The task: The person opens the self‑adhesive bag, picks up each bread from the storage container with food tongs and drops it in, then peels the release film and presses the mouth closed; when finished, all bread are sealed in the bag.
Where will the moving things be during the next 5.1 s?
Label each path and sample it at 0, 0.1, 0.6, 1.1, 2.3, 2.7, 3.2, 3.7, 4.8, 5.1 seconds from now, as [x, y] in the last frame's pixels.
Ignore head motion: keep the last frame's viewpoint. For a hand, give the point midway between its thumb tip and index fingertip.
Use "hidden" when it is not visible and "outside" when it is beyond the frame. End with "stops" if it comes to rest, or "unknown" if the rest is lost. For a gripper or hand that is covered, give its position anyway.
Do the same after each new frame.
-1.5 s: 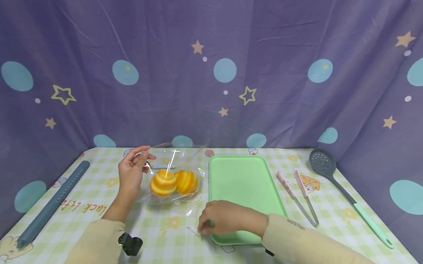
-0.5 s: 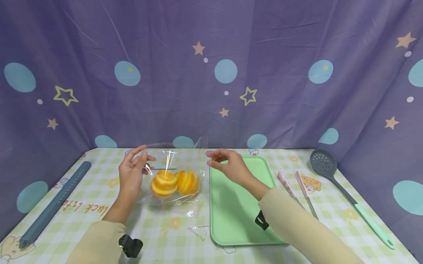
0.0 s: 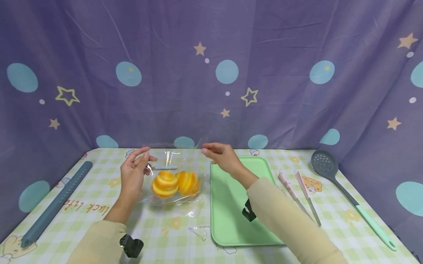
right hand: [198, 149] [197, 151] [203, 152] [204, 155] [204, 152] [205, 152] [206, 153] stops

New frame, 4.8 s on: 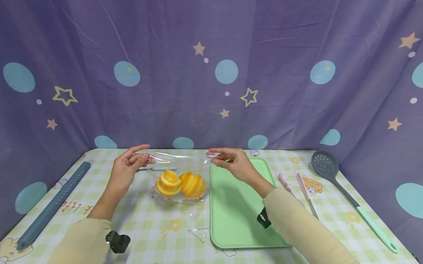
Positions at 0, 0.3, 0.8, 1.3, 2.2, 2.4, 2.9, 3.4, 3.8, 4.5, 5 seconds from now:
left hand: [144, 150] [143, 149] [145, 155] [147, 152] [149, 155] stops
right hand: [206, 157] [206, 157] [205, 160] [209, 162] [211, 160] [210, 158] [177, 151] [156, 161] [158, 163] [165, 168] [176, 171]

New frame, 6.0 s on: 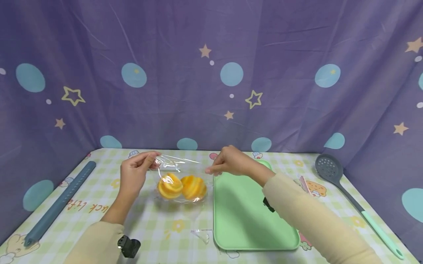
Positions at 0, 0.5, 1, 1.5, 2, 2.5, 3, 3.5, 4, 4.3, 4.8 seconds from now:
clear plastic bag with two bread rolls: [182, 183] [185, 183] [186, 182] [180, 183] [180, 183] [183, 183] [184, 174] [178, 184] [168, 203] stops
left hand: [152, 154] [158, 153] [158, 152] [148, 154] [148, 154] [147, 160] [146, 152] [141, 152] [139, 167] [142, 167] [142, 170]
right hand: [205, 175] [210, 177] [215, 177] [231, 177] [211, 172] [208, 167] [209, 156] [206, 159] [195, 173] [195, 176] [193, 174]

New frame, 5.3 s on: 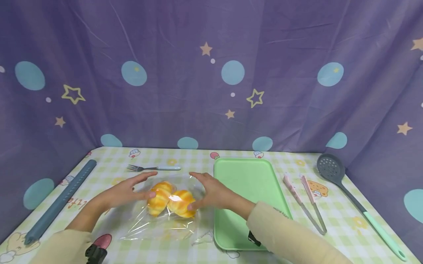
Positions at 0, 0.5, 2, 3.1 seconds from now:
left hand: [151, 182] [150, 197] [153, 188] [171, 162]
right hand: [184, 189] [181, 203] [197, 185] [256, 164]

